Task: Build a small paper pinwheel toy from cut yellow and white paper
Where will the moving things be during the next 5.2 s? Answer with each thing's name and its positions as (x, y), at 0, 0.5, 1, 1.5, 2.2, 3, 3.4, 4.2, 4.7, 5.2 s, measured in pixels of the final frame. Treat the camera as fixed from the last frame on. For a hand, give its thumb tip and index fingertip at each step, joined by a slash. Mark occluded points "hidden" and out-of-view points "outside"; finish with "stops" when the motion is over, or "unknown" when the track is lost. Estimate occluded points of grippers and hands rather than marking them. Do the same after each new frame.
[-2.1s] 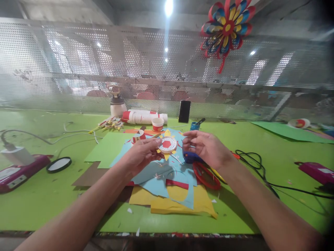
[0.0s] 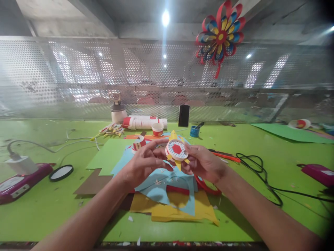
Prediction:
white and red paper toy with yellow tabs: (177, 150) (171, 153) (167, 160) (167, 159) (170, 159) (173, 162) (171, 161) (160, 148) (163, 150) (163, 150)
left hand: (164, 163)/(170, 142) (161, 147)/(170, 155) (165, 149)/(167, 155) (158, 146)/(162, 154) (168, 156)/(167, 160) (173, 156)/(173, 163) (171, 155)/(176, 160) (161, 145)/(161, 150) (163, 148)/(165, 152) (164, 148)/(166, 151)
right hand: (183, 144)/(179, 158) (176, 151)/(177, 162) (170, 161)/(175, 167) (170, 159)/(175, 167) (173, 157)/(175, 166) (178, 149)/(181, 164) (178, 147)/(177, 160) (165, 163)/(163, 171) (164, 163)/(167, 173) (163, 164)/(169, 175)

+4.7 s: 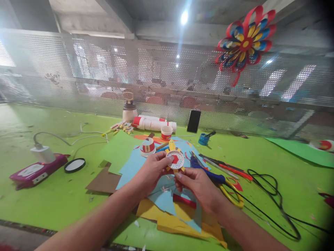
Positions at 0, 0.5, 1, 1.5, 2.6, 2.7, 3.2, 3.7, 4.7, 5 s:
white and red paper toy with yellow tabs: (175, 160) (175, 159) (176, 159) (177, 159) (185, 162) (186, 165) (192, 171) (193, 172) (194, 175) (189, 168)
left hand: (176, 157)/(177, 162) (177, 157)/(178, 161) (178, 158)/(181, 161) (178, 158)/(179, 160) (183, 168)/(187, 159) (183, 170)/(189, 160) (185, 176)/(192, 166) (188, 178)/(195, 171) (183, 181)/(193, 173) (188, 174)/(188, 165)
right hand: (175, 173)/(176, 183) (175, 174)/(179, 186) (176, 173)/(179, 184) (177, 173)/(180, 185) (209, 159)/(203, 159) (207, 163)/(201, 157) (200, 167)/(198, 169) (201, 167)/(197, 169) (202, 169)/(201, 173) (209, 158)/(201, 163)

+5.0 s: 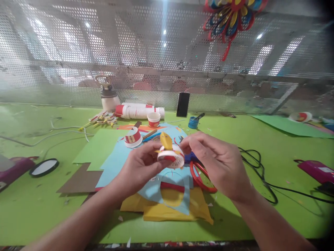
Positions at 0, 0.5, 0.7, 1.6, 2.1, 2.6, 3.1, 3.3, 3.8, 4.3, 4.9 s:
white and red paper toy with yellow tabs: (171, 156) (155, 144) (157, 146) (157, 148) (156, 147) (155, 147) (156, 147) (157, 148) (158, 147) (159, 148) (157, 147)
left hand: (170, 162)/(169, 153) (155, 143)/(158, 144) (159, 146)/(162, 146) (159, 146)/(163, 146) (158, 145)/(163, 146) (158, 145)/(162, 146) (158, 144)/(162, 145) (158, 144)/(163, 147) (160, 146)/(164, 146) (161, 146)/(161, 144) (158, 144)/(159, 142)
right hand: (191, 143)/(184, 149) (165, 156)/(163, 163) (160, 160)/(159, 165) (160, 162)/(161, 169) (161, 162)/(162, 169) (160, 162)/(163, 170) (159, 161)/(162, 171) (158, 162)/(161, 170) (158, 163)/(161, 172) (159, 161)/(160, 169) (160, 163)/(163, 169)

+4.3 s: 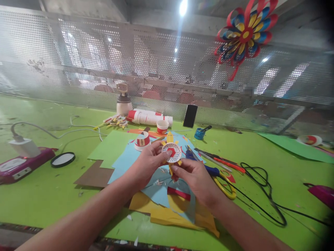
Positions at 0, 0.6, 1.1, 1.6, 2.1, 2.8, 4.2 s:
white and red paper toy with yellow tabs: (172, 153) (170, 151) (171, 151) (172, 152) (173, 153) (173, 154) (182, 174)
left hand: (175, 151)/(174, 149) (172, 148)/(172, 146) (173, 148)/(172, 146) (175, 150)/(174, 148) (176, 150)/(176, 149) (176, 151)/(177, 144) (186, 173)/(189, 166)
right hand: (172, 165)/(171, 172) (171, 166)/(174, 173) (172, 166)/(174, 173) (170, 167)/(173, 174) (171, 166)/(174, 172) (183, 162)/(181, 166) (187, 156)/(187, 161)

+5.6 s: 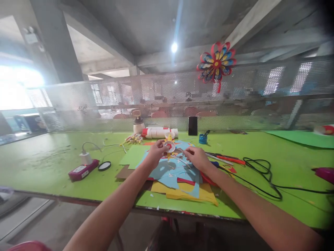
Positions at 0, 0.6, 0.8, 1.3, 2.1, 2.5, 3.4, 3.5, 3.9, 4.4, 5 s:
white and red paper toy with yellow tabs: (169, 146) (172, 148) (173, 150) (177, 155) (173, 153) (173, 152) (174, 159) (175, 160) (178, 164) (180, 164) (181, 163)
left hand: (172, 146)/(170, 142) (174, 148)/(172, 144) (176, 150)/(174, 144) (179, 155)/(179, 150) (176, 152)/(177, 147) (174, 152)/(177, 147) (177, 150)/(181, 152) (179, 152)/(181, 153) (183, 157)/(184, 156) (183, 158)/(183, 160) (182, 157)/(183, 157)
right hand: (183, 151)/(185, 156) (184, 148)/(186, 156) (186, 144)/(187, 153) (184, 147)/(184, 151) (185, 149)/(185, 151) (184, 153)/(182, 149) (185, 155)/(184, 157) (184, 157)/(184, 157) (183, 157)/(184, 158) (181, 154)/(182, 155) (183, 156)/(182, 157)

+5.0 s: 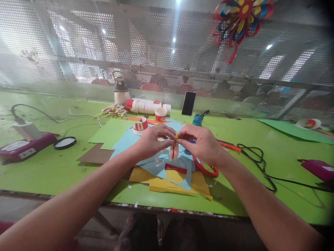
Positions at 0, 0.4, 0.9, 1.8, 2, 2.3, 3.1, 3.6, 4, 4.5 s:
white and red paper toy with yellow tabs: (174, 150) (175, 149) (173, 148) (172, 143) (173, 148) (175, 156) (184, 169) (186, 171) (186, 168) (161, 181)
left hand: (176, 141)/(178, 141) (173, 140)/(167, 143) (176, 141)/(173, 150) (171, 140)/(172, 147) (170, 145)/(168, 150) (172, 165)/(175, 177) (186, 181)/(185, 185) (187, 179)/(188, 185) (186, 178)/(187, 182) (170, 204)/(169, 208)
right hand: (177, 140)/(176, 141) (178, 140)/(177, 142) (178, 138)/(177, 139) (175, 134)/(174, 136) (176, 143)/(174, 146) (180, 166)/(174, 167) (191, 192)/(180, 189) (193, 175)/(191, 167) (193, 168)/(188, 158) (169, 173)/(159, 169)

